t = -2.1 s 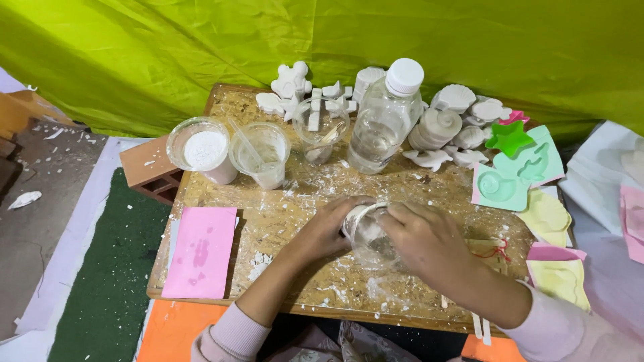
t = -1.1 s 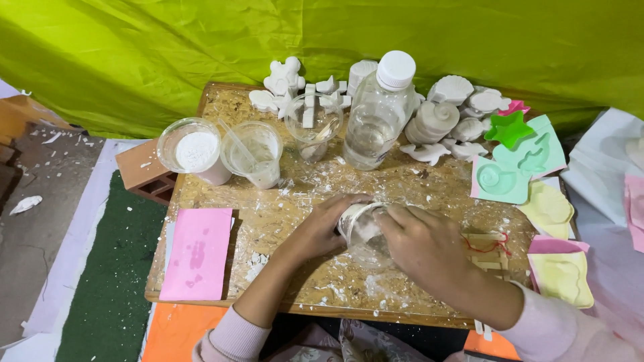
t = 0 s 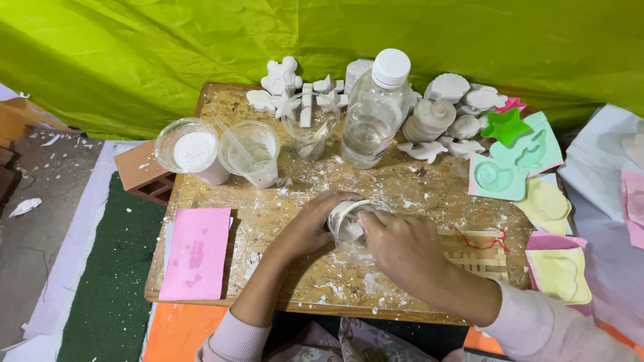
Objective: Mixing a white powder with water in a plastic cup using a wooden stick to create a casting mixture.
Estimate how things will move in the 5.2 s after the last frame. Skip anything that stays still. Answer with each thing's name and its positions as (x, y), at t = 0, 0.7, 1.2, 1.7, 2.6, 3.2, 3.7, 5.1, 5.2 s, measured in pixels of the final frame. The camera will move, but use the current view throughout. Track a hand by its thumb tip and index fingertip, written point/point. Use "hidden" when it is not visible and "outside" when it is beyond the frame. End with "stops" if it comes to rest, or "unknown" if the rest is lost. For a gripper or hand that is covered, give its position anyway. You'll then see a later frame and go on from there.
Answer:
wooden stirring stick: (353, 219) (347, 229) (345, 229) (342, 230) hidden hidden hidden hidden hidden
left hand: (348, 239)/(364, 198) (347, 237)/(362, 204) (345, 238)/(361, 200) (352, 238)/(359, 202) (345, 242)/(360, 201) (339, 242)/(353, 202) (334, 242)/(351, 205) (345, 248)/(356, 208) (350, 248)/(355, 207)
right hand: (371, 228)/(370, 233) (366, 228)/(366, 236) (362, 223)/(356, 220) (386, 233)/(360, 235) (356, 223)/(351, 224) (371, 229)/(372, 230) (374, 231)/(374, 234) (370, 228)/(368, 230) (366, 231)/(364, 231)

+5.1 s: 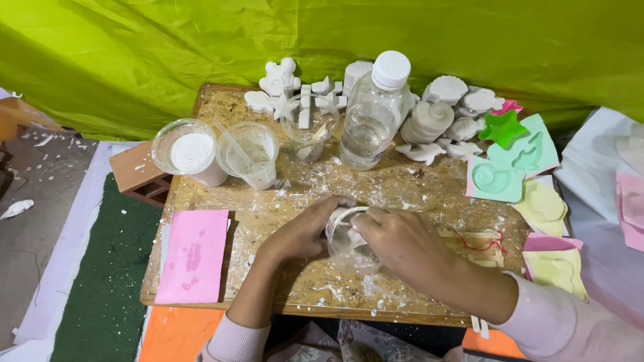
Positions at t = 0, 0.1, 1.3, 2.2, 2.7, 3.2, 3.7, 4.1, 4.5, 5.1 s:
right hand: (369, 230)/(367, 232) (365, 233)/(363, 233) (377, 239)/(360, 243) (363, 230)/(369, 238) (360, 229)/(363, 234) (371, 243)/(376, 265) (369, 230)/(352, 216) (367, 230)/(369, 235) (365, 233)/(363, 232) (363, 241)/(366, 237)

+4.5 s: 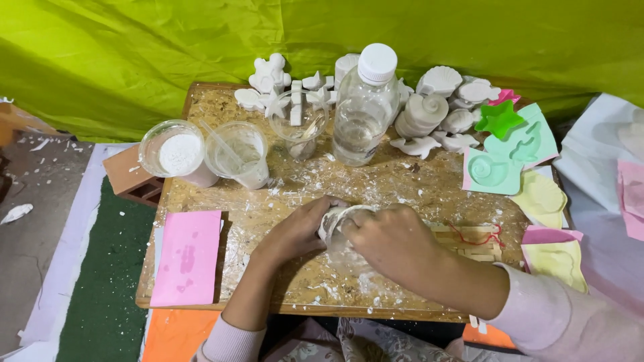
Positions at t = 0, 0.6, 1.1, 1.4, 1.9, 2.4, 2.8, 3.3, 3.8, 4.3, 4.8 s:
left hand: (334, 249)/(344, 210) (338, 255)/(339, 204) (330, 257)/(334, 212) (334, 250)/(340, 208) (337, 249)/(341, 207) (337, 255)/(343, 211) (332, 256)/(337, 211) (329, 255)/(335, 208) (334, 255)/(338, 207) (331, 253)/(339, 205) (321, 245)/(341, 215)
right hand: (357, 229)/(355, 228) (355, 237)/(359, 233) (369, 234)/(372, 239) (372, 229)/(369, 234) (370, 237)/(343, 235) (339, 232)/(341, 233) (343, 231)/(348, 236) (347, 231)/(351, 232) (345, 231)/(354, 236) (364, 236)/(368, 239) (376, 235)/(359, 231)

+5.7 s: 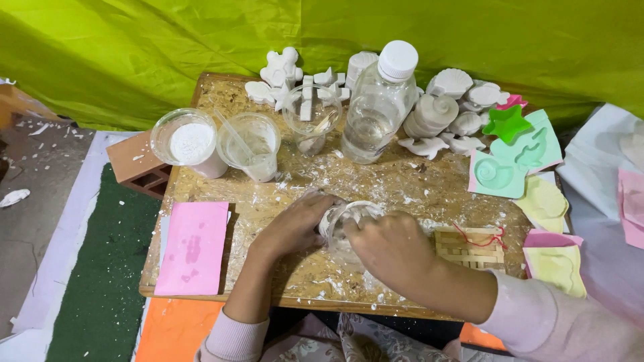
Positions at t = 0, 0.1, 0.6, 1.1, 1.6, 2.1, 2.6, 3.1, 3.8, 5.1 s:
clear plastic water bottle: (378, 109) (378, 109) (378, 109) (378, 112) (396, 138) (417, 212) (416, 246) (413, 245) (411, 246) (408, 246)
white bottle cap: (399, 59) (399, 59) (399, 59) (399, 59) (403, 100) (393, 176) (286, 176) (265, 201) (286, 214) (299, 214)
left hand: (320, 245)/(338, 210) (322, 245)/(340, 210) (333, 263)/(343, 203) (291, 215)/(284, 192) (326, 136)/(409, 117) (393, 223)/(355, 178) (259, 207)/(266, 196) (241, 225)/(248, 228) (263, 238)/(270, 231) (284, 237)/(287, 224)
right hand: (361, 229)/(358, 231) (359, 223)/(358, 226) (372, 216)/(367, 215) (355, 126)/(406, 85) (373, 181)/(423, 100) (408, 249)/(418, 166) (419, 286)/(410, 205) (411, 284)/(418, 213) (411, 282)/(421, 216) (415, 288)/(400, 201)

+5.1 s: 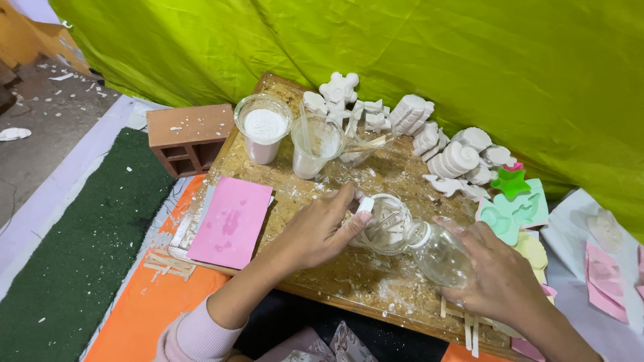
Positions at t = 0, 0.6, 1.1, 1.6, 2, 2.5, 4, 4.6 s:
clear plastic water bottle: (442, 255) (455, 247) (476, 188) (432, 145) (421, 146) stops
white bottle cap: (365, 205) (436, 208) (501, 136) (471, 105) (452, 111) (463, 111) stops
left hand: (368, 215)/(353, 211) (439, 228)/(433, 182) (523, 165)/(486, 136) (386, 135)/(374, 125) (370, 139)/(365, 127) (372, 122)/(371, 121) (377, 259)/(383, 210) (376, 258)/(380, 214)
right hand: (438, 296)/(439, 217) (433, 271)/(456, 198) (457, 205)/(504, 131) (419, 150)/(483, 109) (402, 154)/(461, 112) (442, 152)/(490, 116) (394, 225)/(391, 226) (403, 231)/(403, 228)

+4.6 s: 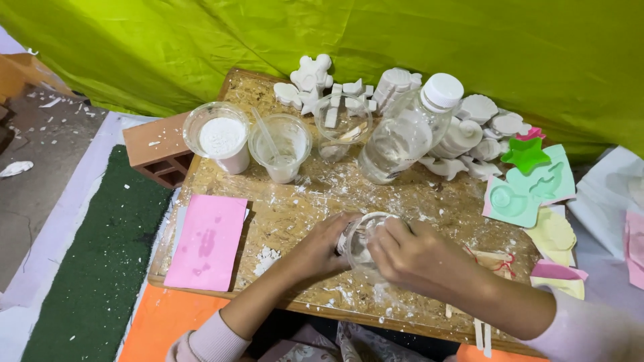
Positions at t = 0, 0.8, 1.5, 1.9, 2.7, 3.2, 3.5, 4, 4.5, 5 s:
clear plastic cup with white paste: (369, 241) (372, 251) (370, 252) (367, 249) (368, 247) (369, 257) (367, 261) (372, 250) (373, 252) (363, 257)
left hand: (364, 267)/(366, 218) (367, 263)/(375, 229) (357, 257)/(371, 219) (354, 256)/(368, 214) (352, 264)/(371, 216) (364, 264)/(371, 231) (358, 267)/(373, 233) (358, 264)/(366, 224) (363, 262)/(368, 228) (347, 265)/(368, 224)
right hand: (389, 238)/(388, 235) (411, 259)/(388, 240) (401, 260)/(379, 261) (393, 253)/(370, 247) (380, 244)/(387, 249) (391, 264)/(379, 275) (375, 257)/(382, 250) (419, 261)/(398, 257) (406, 254)/(382, 259) (373, 253)/(371, 253)

